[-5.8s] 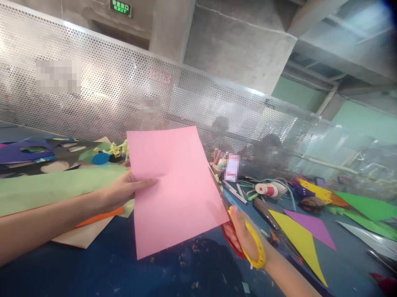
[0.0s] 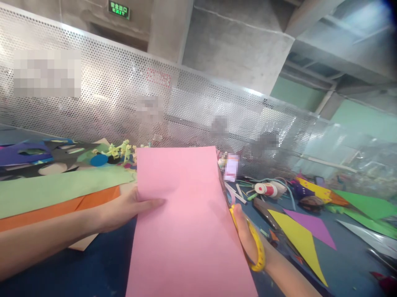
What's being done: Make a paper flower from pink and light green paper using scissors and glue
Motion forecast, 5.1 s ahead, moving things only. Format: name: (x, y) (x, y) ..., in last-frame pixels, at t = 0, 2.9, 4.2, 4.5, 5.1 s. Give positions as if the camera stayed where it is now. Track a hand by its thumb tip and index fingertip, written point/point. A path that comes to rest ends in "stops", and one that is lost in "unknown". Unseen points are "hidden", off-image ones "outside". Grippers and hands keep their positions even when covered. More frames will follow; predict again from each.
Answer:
left hand: (166, 200)/(174, 189) (165, 209)/(175, 199) (168, 218)/(178, 202) (168, 219)/(179, 208) (168, 219)/(178, 207)

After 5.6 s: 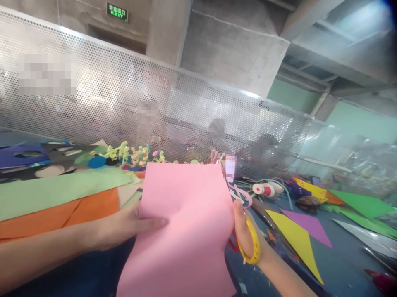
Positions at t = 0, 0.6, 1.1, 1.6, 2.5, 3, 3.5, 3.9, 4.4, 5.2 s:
large pink paper sheet: (184, 229) (174, 224) (85, 220) stops
red and yellow scissors: (239, 221) (232, 216) (211, 241) (237, 210) (255, 212) stops
narrow pink paper strip: (244, 194) (244, 194) (244, 194) (244, 194) (218, 208) (177, 218) (192, 233) (174, 237) (170, 228) (161, 220)
left hand: (167, 220)/(177, 210) (162, 203)/(169, 196) (110, 187)/(122, 175) unknown
right hand: (225, 203)/(218, 203) (230, 199)/(233, 230) (201, 256)/(223, 254) (240, 214)/(246, 213) (211, 197)/(213, 200) (205, 206)/(200, 210) (192, 212)/(194, 214) (181, 210)/(183, 211) (181, 207)/(185, 203) (182, 212)/(185, 208)

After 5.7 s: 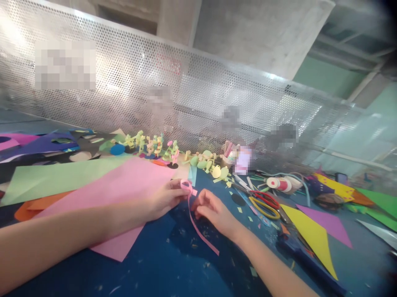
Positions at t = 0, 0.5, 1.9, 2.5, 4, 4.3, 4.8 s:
narrow pink paper strip: (190, 203) (200, 186) (206, 159) (207, 159) (202, 158) (212, 150) (215, 160)
left hand: (191, 191)/(192, 185) (193, 188)/(194, 177) (210, 148)/(208, 142) (215, 144)/(210, 138) (215, 148)/(215, 143) (215, 153)/(215, 147) (216, 162)/(215, 157)
right hand: (198, 207)/(203, 206) (198, 202)/(195, 202) (208, 145)/(208, 147) (215, 142)/(215, 143) (217, 143)/(213, 141) (219, 140)/(214, 146) (218, 155)/(219, 161)

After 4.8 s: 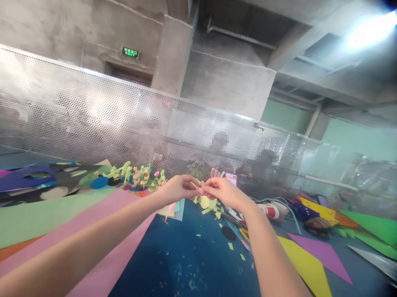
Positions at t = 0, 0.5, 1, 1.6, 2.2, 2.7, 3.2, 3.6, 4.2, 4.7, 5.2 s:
left hand: (201, 194)/(200, 188) (199, 195)/(201, 194) (200, 188)/(200, 196) (202, 195)/(202, 198) (201, 198)/(200, 196) (201, 197)/(201, 194) (201, 193)/(200, 193) (201, 197)/(201, 195) (201, 190)/(199, 190) stops

